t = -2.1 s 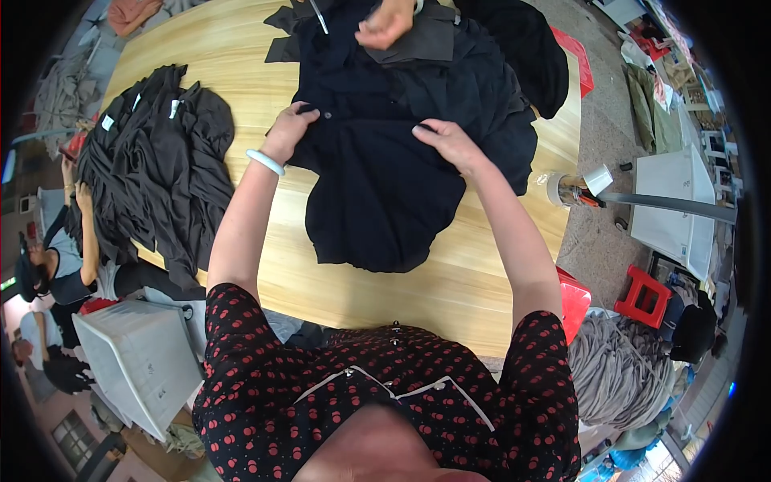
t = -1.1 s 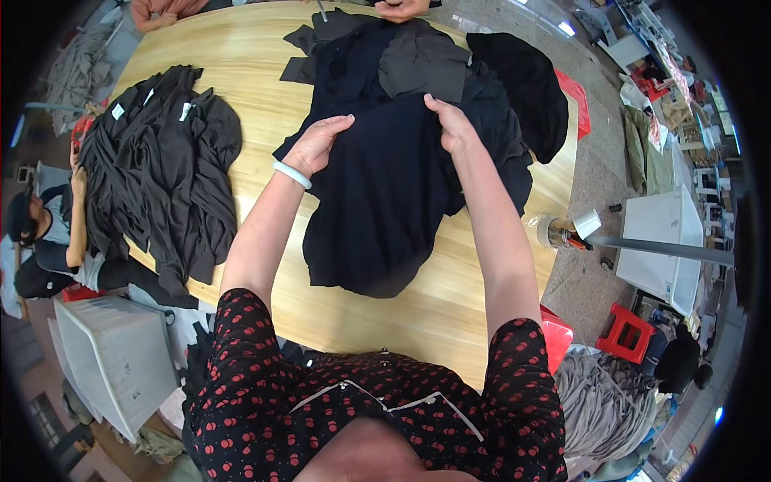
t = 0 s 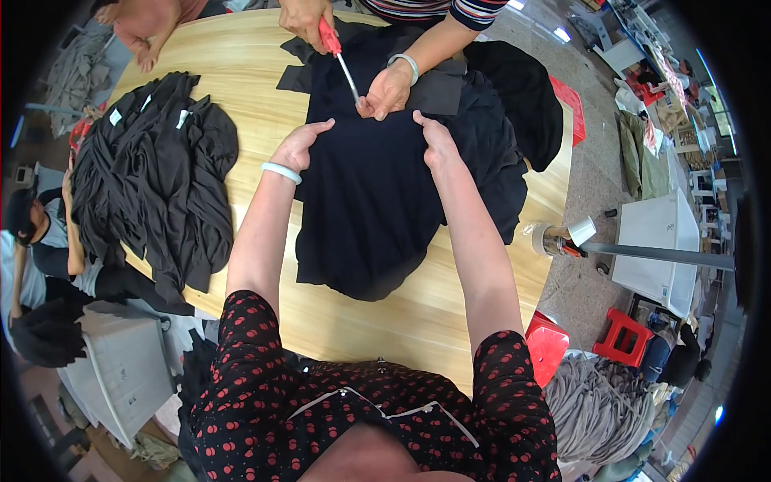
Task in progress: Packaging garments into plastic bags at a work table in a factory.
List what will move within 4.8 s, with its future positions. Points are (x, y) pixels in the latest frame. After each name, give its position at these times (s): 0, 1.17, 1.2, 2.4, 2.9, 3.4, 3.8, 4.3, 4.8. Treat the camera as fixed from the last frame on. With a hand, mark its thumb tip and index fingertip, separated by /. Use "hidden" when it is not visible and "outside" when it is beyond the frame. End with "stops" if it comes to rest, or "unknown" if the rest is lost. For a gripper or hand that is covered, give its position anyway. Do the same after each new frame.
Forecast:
dark navy garment: (365, 202) (367, 203) (368, 202) (400, 277) (408, 331) (393, 313) (397, 319) (405, 301) (404, 290)
left hand: (335, 122)/(339, 128) (334, 119)/(339, 126) (334, 118)/(338, 125) (369, 261)/(365, 254) (389, 316)/(404, 299) (363, 320)/(373, 314) (384, 313)/(382, 303) (395, 303)/(390, 302) (398, 314)/(390, 307)

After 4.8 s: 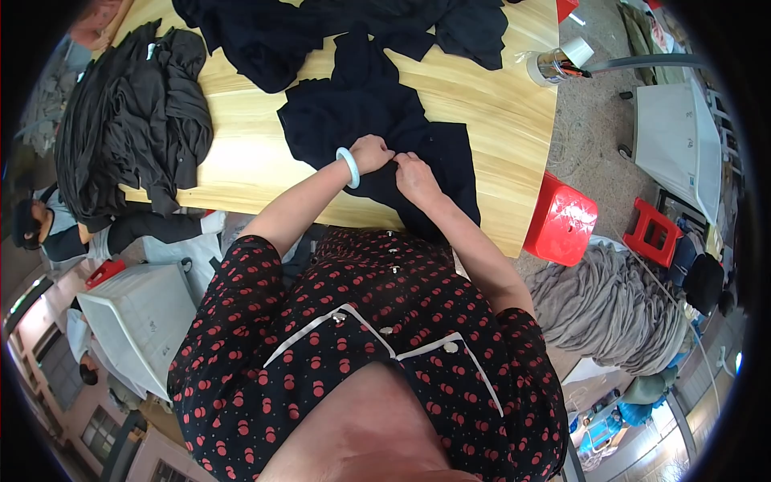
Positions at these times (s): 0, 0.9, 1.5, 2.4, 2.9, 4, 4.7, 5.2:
dark navy garment: (393, 130) (402, 146) (408, 143) (405, 143) (402, 143) (414, 154) (410, 182) (431, 187)
left hand: (392, 157)/(384, 154) (398, 154)/(392, 155) (404, 159)/(399, 163) (398, 166)/(394, 165) (391, 165)/(390, 164) (405, 168)/(396, 161) (423, 161)/(419, 157) (438, 154)/(433, 160)
right hand: (401, 167)/(397, 162) (407, 169)/(406, 164) (410, 167)/(410, 159) (411, 167)/(408, 167) (406, 167)/(404, 165) (410, 186)/(412, 182) (443, 171)/(438, 165) (462, 164)/(458, 156)

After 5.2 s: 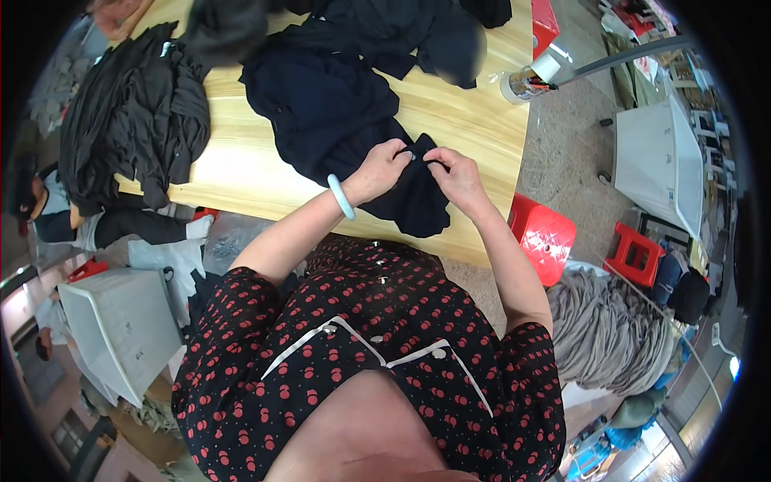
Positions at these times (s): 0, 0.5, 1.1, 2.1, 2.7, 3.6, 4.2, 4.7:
dark navy garment: (404, 187) (416, 202) (422, 215) (396, 174) (390, 173) (376, 153) (373, 156) (373, 169)
left hand: (410, 156)/(406, 162) (415, 173)/(413, 180) (433, 193)/(432, 182) (424, 205)/(416, 200) (405, 205)/(400, 206) (417, 165)/(414, 169) (415, 179)/(410, 177) (414, 182)/(412, 182)
right hand: (433, 165)/(430, 159) (439, 193)/(435, 187) (443, 197)/(438, 195) (430, 199)/(428, 199) (426, 204)/(420, 201) (429, 170)/(426, 164) (425, 174)/(422, 170) (428, 181)/(426, 181)

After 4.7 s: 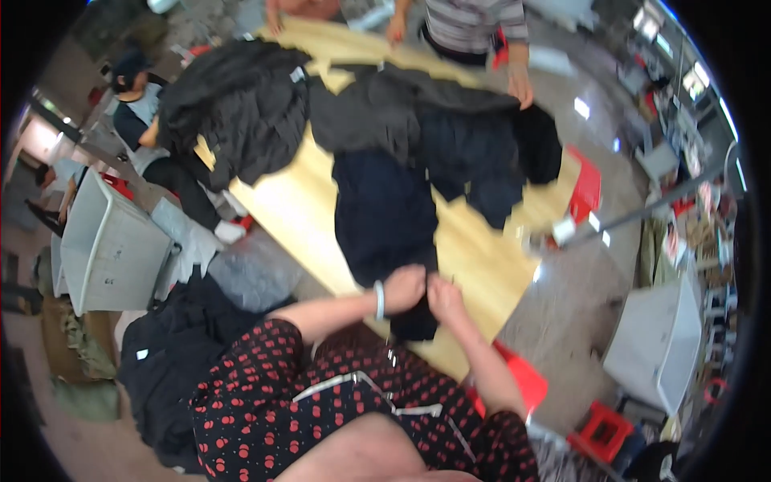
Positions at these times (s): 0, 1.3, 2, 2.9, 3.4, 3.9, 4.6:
dark navy garment: (395, 255) (410, 268) (403, 245) (400, 244) (398, 248) (399, 258) (403, 268)
left hand: (421, 281)/(420, 281) (416, 302)/(413, 292) (435, 281)/(427, 279) (430, 251)/(418, 243) (440, 266)/(435, 263) (439, 283)/(433, 285) (446, 300)/(439, 299)
right hand: (432, 284)/(431, 284) (431, 310)/(430, 307) (448, 289)/(445, 283) (442, 284)/(442, 279) (445, 278)/(444, 275) (443, 288)/(444, 281) (448, 296)/(448, 292)

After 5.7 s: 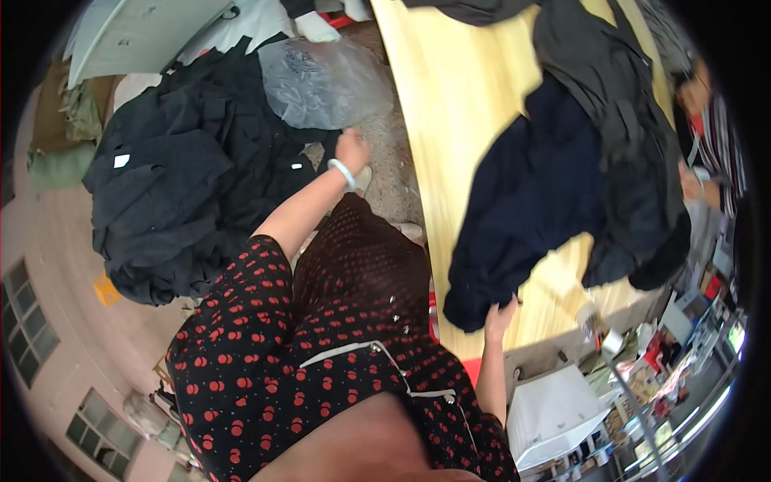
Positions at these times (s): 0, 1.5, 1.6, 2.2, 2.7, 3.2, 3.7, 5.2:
dark navy garment: (500, 247) (533, 247) (532, 246) (556, 282) (506, 248) (596, 358) (588, 408) (538, 398)
clear plastic bag: (325, 82) (313, 103) (312, 102) (304, 129) (291, 129) (185, 175) (382, 33) (604, 240)
left hand: (365, 139)/(358, 133) (294, 124)/(292, 129) (291, 126)/(290, 130) (304, 180)/(299, 178) (247, 144)/(249, 140) (545, 302)/(659, 283) unknown
right hand: (498, 301)/(510, 292) (505, 301)/(520, 288) (502, 302)/(519, 289) (515, 309)/(530, 306) (500, 289)/(509, 282) (611, 422)/(626, 395) (595, 464)/(615, 447) (558, 382)/(573, 378)

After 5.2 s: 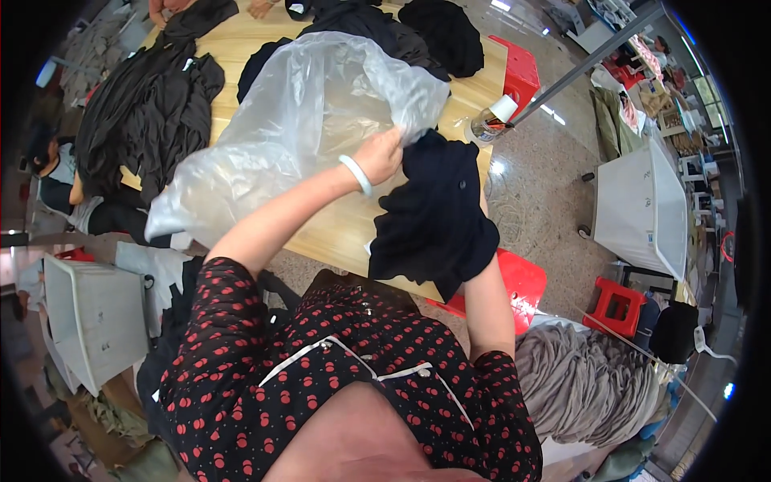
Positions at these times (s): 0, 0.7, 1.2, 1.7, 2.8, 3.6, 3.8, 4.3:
dark navy garment: (434, 217) (425, 152) (416, 252) (419, 223) (404, 203) (393, 191) (390, 189) (386, 184)
clear plastic bag: (301, 127) (372, 118) (381, 126) (354, 176) (381, 190) (463, 99) (444, 108) (406, 176)
left hand: (401, 149)/(413, 127) (355, 202)/(356, 189) (450, 289)/(454, 282) (284, 181)/(296, 184) (339, 248)/(338, 280) (446, 277)/(457, 302) (464, 199)/(472, 228) (373, 229)/(383, 239)
right hand: (418, 189)/(416, 170) (371, 14)/(377, 1) (372, 44)/(387, 35) (412, 203)/(406, 192) (370, 239)/(362, 221) (674, 101)/(661, 83) (660, 90)/(654, 80) (403, 199)/(391, 175)

